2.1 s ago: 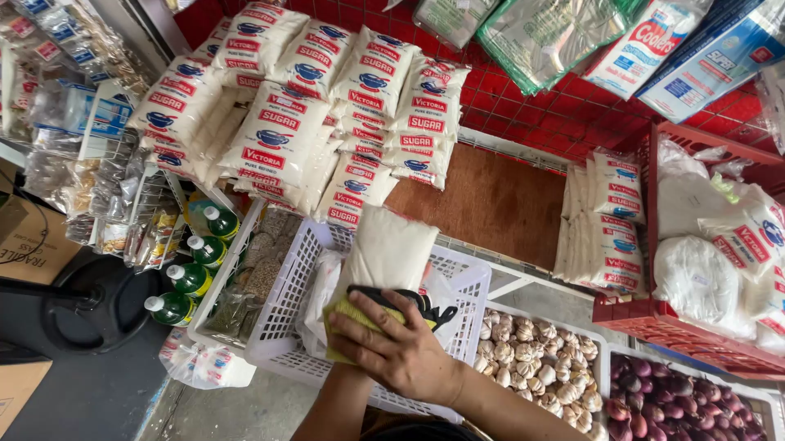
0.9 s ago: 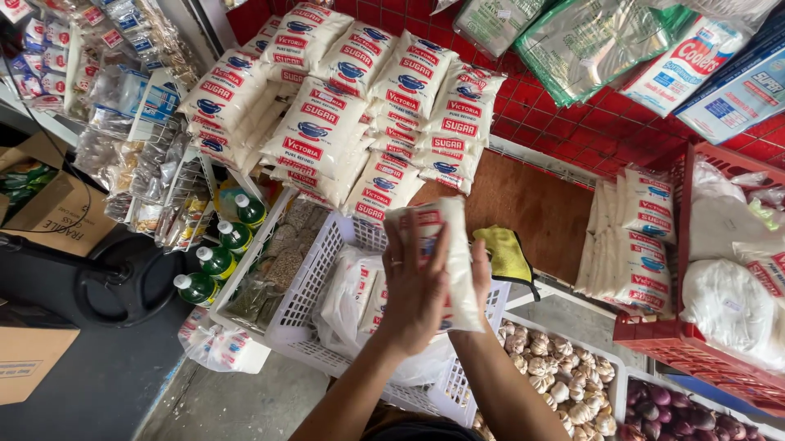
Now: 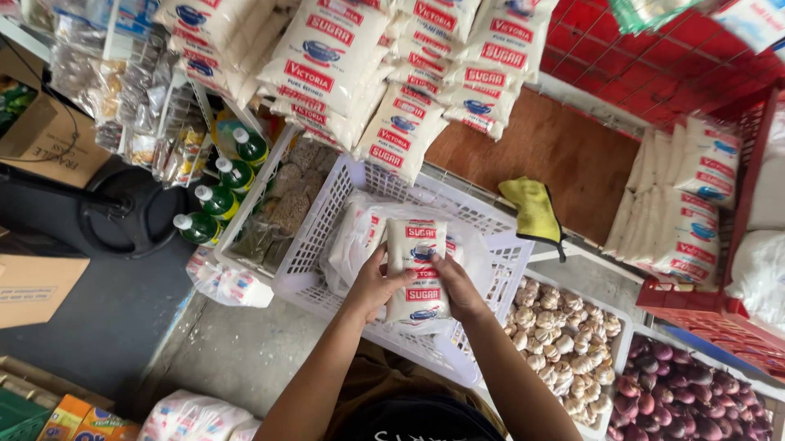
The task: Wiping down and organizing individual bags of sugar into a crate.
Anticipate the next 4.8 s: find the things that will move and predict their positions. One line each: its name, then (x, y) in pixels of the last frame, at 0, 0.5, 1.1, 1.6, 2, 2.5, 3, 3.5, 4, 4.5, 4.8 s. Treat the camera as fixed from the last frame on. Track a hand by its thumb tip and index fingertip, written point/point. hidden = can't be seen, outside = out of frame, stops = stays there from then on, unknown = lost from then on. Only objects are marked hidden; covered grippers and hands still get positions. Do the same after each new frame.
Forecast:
Victoria sugar bag: (418, 272) (416, 292) (410, 274) (379, 262) (373, 259) (366, 265) (363, 255) (360, 244) (357, 230) stops
left hand: (415, 273)/(400, 242) (391, 285)/(380, 272) (358, 279)/(356, 273) (351, 274)/(352, 254) (354, 265)/(353, 244) (354, 269)/(353, 246) (356, 263)/(354, 228) (356, 260)/(354, 226) (375, 248)/(373, 217) (402, 220)/(392, 204) (375, 185)/(390, 179)
right hand: (443, 252)/(421, 248) (423, 279)/(418, 281) (408, 265)/(420, 252) (382, 245)/(390, 246) (373, 251)/(382, 242) (364, 249)/(381, 240) (353, 272)/(355, 250) (348, 269)/(347, 245) (400, 236)/(394, 223) (392, 169)/(375, 128) (399, 175)/(388, 140)

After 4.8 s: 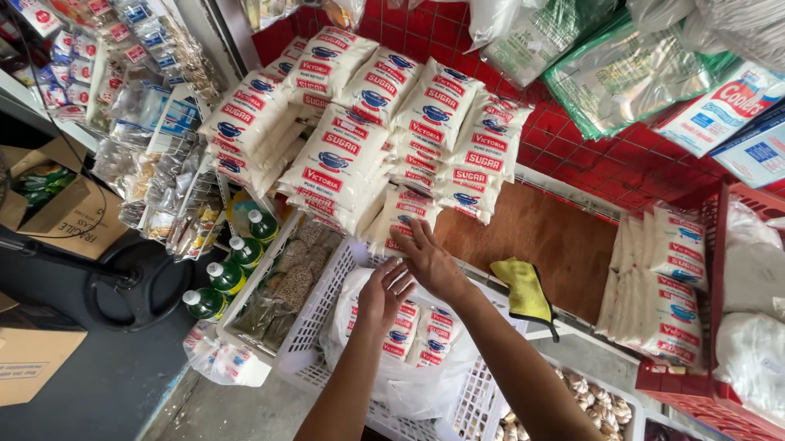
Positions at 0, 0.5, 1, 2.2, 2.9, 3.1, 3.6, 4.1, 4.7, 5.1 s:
yellow cloth with black trim: (525, 292) (525, 292) (507, 277) (491, 312) (501, 310) (535, 276) (487, 252) (432, 349) (512, 262) (535, 289)
Victoria sugar bag: (405, 222) (438, 296) (452, 290) (474, 280) (452, 300) (446, 307) (449, 310) (435, 289) (435, 309) (434, 299)
left hand: (383, 265)/(397, 260) (409, 281)/(446, 272) (424, 264)/(455, 252) (485, 288)/(483, 240) (422, 273)/(461, 259) (423, 276)/(454, 256) (415, 276)/(447, 258) (413, 300)/(436, 296) (441, 289)/(456, 270) (421, 279)/(453, 272)
right hand: (405, 257)/(396, 227) (477, 306)/(483, 271) (521, 288)/(523, 254) (512, 297)/(477, 279) (506, 309)/(492, 281) (543, 285)/(546, 262) (486, 266)/(499, 230) (426, 373)/(406, 355) (512, 266)/(520, 245) (498, 289)/(479, 261)

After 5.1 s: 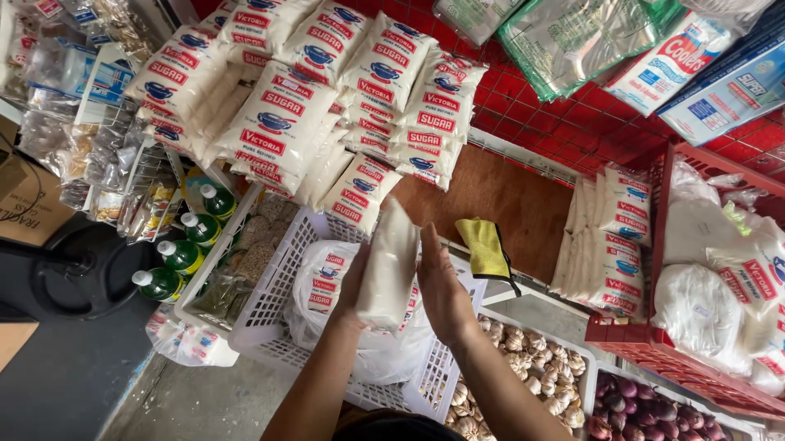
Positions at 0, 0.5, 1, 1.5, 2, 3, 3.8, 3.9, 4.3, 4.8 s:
Victoria sugar bag: (388, 266) (436, 284) (383, 320) (370, 312) (389, 312) (370, 314) (370, 294) stops
left hand: (373, 247)/(405, 238) (396, 277)/(383, 236) (381, 320)/(373, 306) (372, 318)/(362, 314) (359, 361)/(355, 330) (355, 365)/(347, 366) (356, 342)/(352, 345) (349, 332)/(346, 330) (359, 304)/(356, 290) (342, 313)/(351, 291)
right hand: (444, 248)/(429, 224) (494, 273)/(450, 244) (414, 299)/(398, 308) (385, 311)/(379, 316) (401, 301)/(410, 300) (378, 311)/(396, 304) (361, 337)/(355, 304) (361, 337)/(355, 305) (354, 337)/(357, 302) (361, 341)/(367, 290)

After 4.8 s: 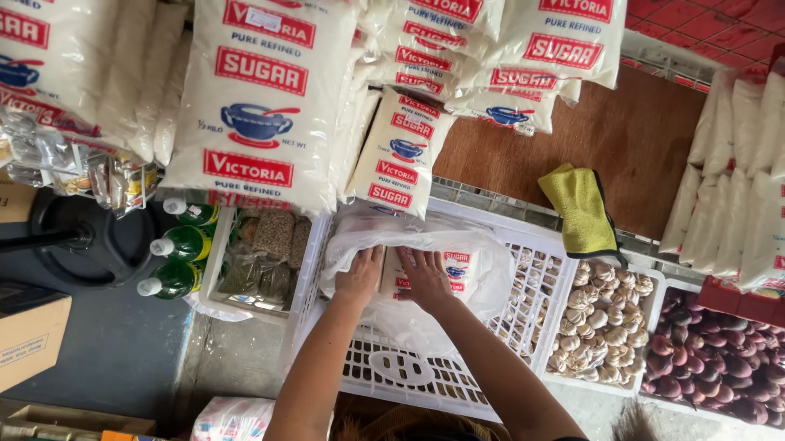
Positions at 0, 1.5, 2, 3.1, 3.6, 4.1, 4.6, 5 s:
yellow cloth with black trim: (580, 212) (580, 212) (580, 212) (580, 212) (593, 193) outside (577, 303) (564, 357)
Victoria sugar bag: (402, 153) (402, 153) (407, 131) (486, 282) (481, 319) (498, 292) (484, 276) (557, 301)
left hand: (371, 267)/(378, 238) (397, 266)/(408, 234) (411, 307)/(402, 267) (433, 259)/(492, 249) (429, 284)/(503, 249) (450, 268)/(510, 252) (437, 267)/(503, 246) (620, 408)/(617, 285)
right hand: (397, 300)/(400, 243) (448, 291)/(443, 262) (374, 206)/(368, 144) (532, 305)/(539, 257) (588, 200)/(596, 168) outside/(531, 424) (567, 322)/(590, 250) (612, 321)/(535, 262)

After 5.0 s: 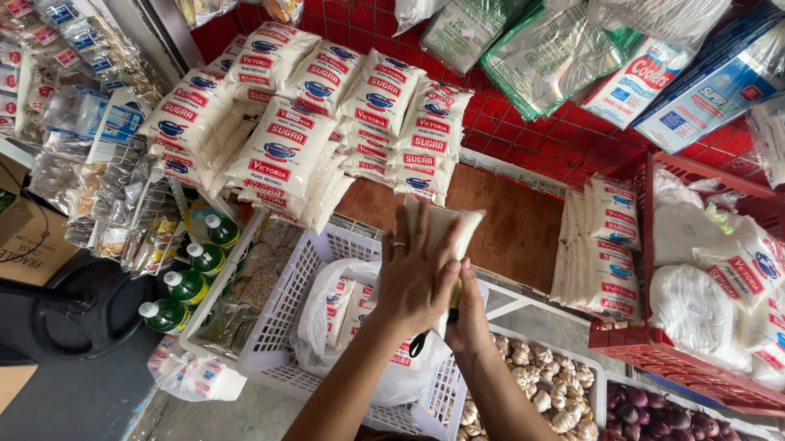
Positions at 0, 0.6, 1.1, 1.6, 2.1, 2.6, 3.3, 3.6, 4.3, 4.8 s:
yellow cloth with black trim: (454, 298) (466, 257) (433, 229) (397, 316) (471, 244) (500, 260) stops
Victoria sugar bag: (439, 251) (413, 267) (416, 277) (405, 264) (419, 288) (398, 292) (390, 323) (397, 289) (371, 312) (392, 334)
white plastic bag: (373, 331) (373, 331) (373, 331) (373, 331) (373, 331) (373, 331) (373, 331) (373, 331) (382, 325) (394, 334)
left hand: (446, 252)/(442, 207) (366, 217)/(402, 199) (382, 253)/(423, 246) (371, 251)/(422, 245) (386, 255)/(427, 249) (344, 285)/(374, 276) (378, 273)/(397, 259) (378, 282)/(392, 267) (376, 320)/(362, 298) (403, 348)/(395, 325)
right hand: (471, 263)/(437, 252) (487, 250)/(455, 239) (433, 241)/(439, 209) (387, 343)/(367, 323) (477, 246)/(473, 231) (440, 302)/(437, 280) (406, 330)/(378, 329) (416, 293)/(410, 271) (413, 316)/(413, 312) (452, 351)/(449, 351)

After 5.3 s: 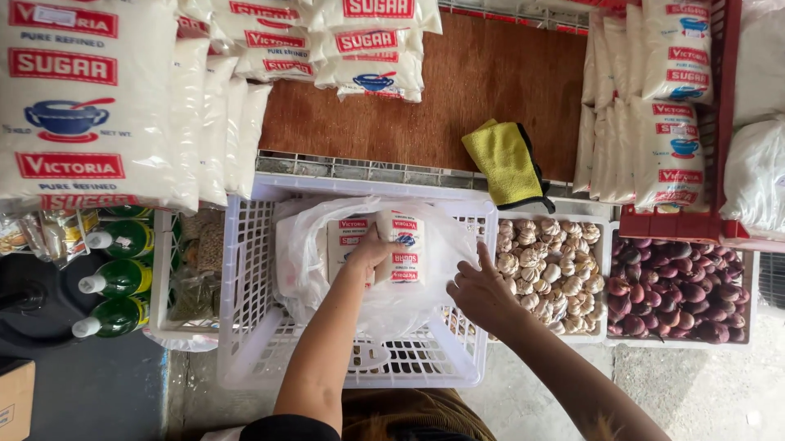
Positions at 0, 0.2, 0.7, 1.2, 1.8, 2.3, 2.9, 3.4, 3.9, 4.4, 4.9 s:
Victoria sugar bag: (400, 247) (399, 241) (403, 254) (404, 253) (400, 250) (402, 250) (404, 255) (404, 255) (403, 261) stops
left hand: (404, 247)/(396, 224) (402, 242)/(393, 222) (407, 261)/(393, 228) (407, 258)/(395, 225) (391, 248)/(371, 224) (379, 246)/(371, 220) (376, 291)/(362, 232) (372, 290)/(365, 231) (372, 261)/(367, 222) stops
right hand: (462, 293)/(462, 290) (458, 308)/(459, 304) (471, 314)/(469, 305) (472, 312)/(470, 303) (467, 307)/(462, 299) (458, 307)/(460, 300) (397, 278)/(397, 219) (382, 259)/(402, 222) (418, 234)/(423, 242) (402, 236)/(411, 242) (407, 239)/(407, 248)

